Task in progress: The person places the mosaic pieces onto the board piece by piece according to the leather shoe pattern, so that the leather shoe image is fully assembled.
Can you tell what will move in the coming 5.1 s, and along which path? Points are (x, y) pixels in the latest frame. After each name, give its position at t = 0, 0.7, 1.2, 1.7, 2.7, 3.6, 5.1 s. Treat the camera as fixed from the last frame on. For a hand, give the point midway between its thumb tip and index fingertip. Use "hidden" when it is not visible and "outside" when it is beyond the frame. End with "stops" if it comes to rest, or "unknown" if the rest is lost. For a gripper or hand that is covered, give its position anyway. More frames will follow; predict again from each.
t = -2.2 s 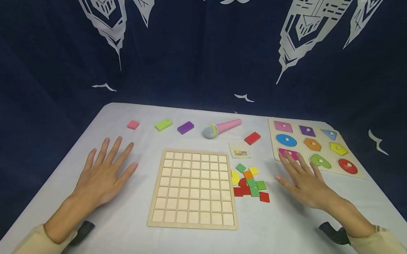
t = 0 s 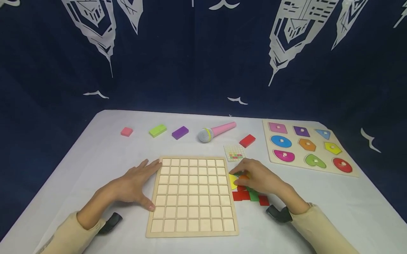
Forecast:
yellow quarter-circle tile: (233, 179) (228, 170) (190, 179) (172, 189) stops
yellow quarter-circle tile: (233, 186) (233, 186) (233, 186) (233, 186) hidden (234, 185) (204, 184)
right hand: (237, 178) (231, 172) (194, 178) (176, 187) (217, 183) (237, 188) (209, 180)

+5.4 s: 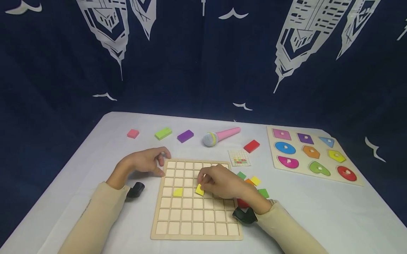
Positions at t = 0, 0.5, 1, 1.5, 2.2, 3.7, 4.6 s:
yellow square tile: (256, 181) (256, 181) (256, 181) hidden hidden (254, 179) (211, 193)
right hand: (206, 185) (203, 188) (204, 191) (220, 186) (253, 178) (257, 182) (216, 196)

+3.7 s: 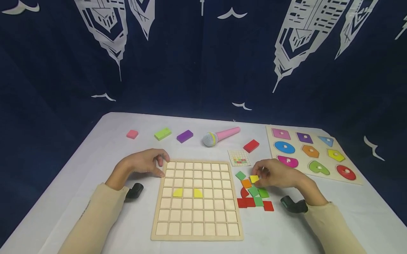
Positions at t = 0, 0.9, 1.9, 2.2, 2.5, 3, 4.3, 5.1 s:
yellow square tile: (254, 179) (211, 193) (187, 202) stops
right hand: (257, 182) (216, 196) (191, 205) (191, 206) (195, 210) (215, 209) (248, 186) (247, 185)

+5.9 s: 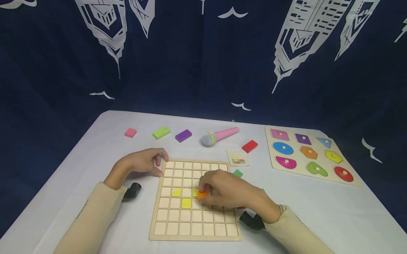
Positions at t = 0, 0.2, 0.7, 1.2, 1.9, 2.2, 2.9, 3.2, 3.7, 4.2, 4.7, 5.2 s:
orange square tile: (203, 195) (191, 200) (176, 204) stops
green square tile: (252, 191) (252, 191) (252, 191) (252, 191) (252, 191) (252, 191) (252, 191) (251, 189) (250, 189) (244, 186) (223, 191) (194, 204)
right hand: (206, 198) (194, 202) (180, 206) (179, 207) (216, 201) (232, 194) (253, 191) (252, 191) (253, 192) (249, 189) (228, 194) (199, 207)

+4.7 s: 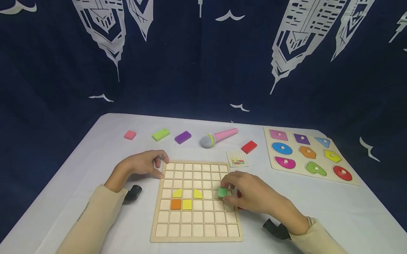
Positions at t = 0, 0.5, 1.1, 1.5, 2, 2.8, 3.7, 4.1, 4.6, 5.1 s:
green square tile: (223, 192) (194, 205) (178, 217) stops
red square tile: (249, 203) (249, 203) (249, 203) (249, 203) (249, 203) (249, 203) (249, 203) (249, 203) (245, 199) (224, 206)
right hand: (228, 195) (199, 208) (183, 220) (180, 220) (187, 225) (230, 208) (251, 204) (251, 204) (247, 202) (225, 209)

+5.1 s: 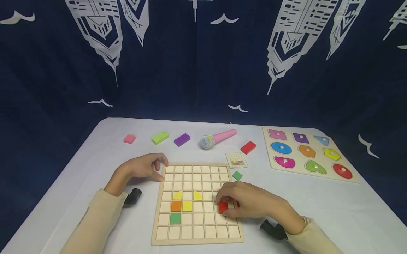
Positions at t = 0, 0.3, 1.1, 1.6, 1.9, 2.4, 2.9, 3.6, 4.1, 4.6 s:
red square tile: (223, 207) (209, 210) (186, 218) stops
red square tile: (241, 204) (241, 204) (241, 204) (241, 204) (241, 204) (241, 204) (241, 204) (241, 204) (243, 205) (233, 206)
right hand: (224, 210) (210, 213) (189, 221) (187, 221) (191, 223) (213, 224) (239, 205) (245, 206) (247, 207) (239, 206)

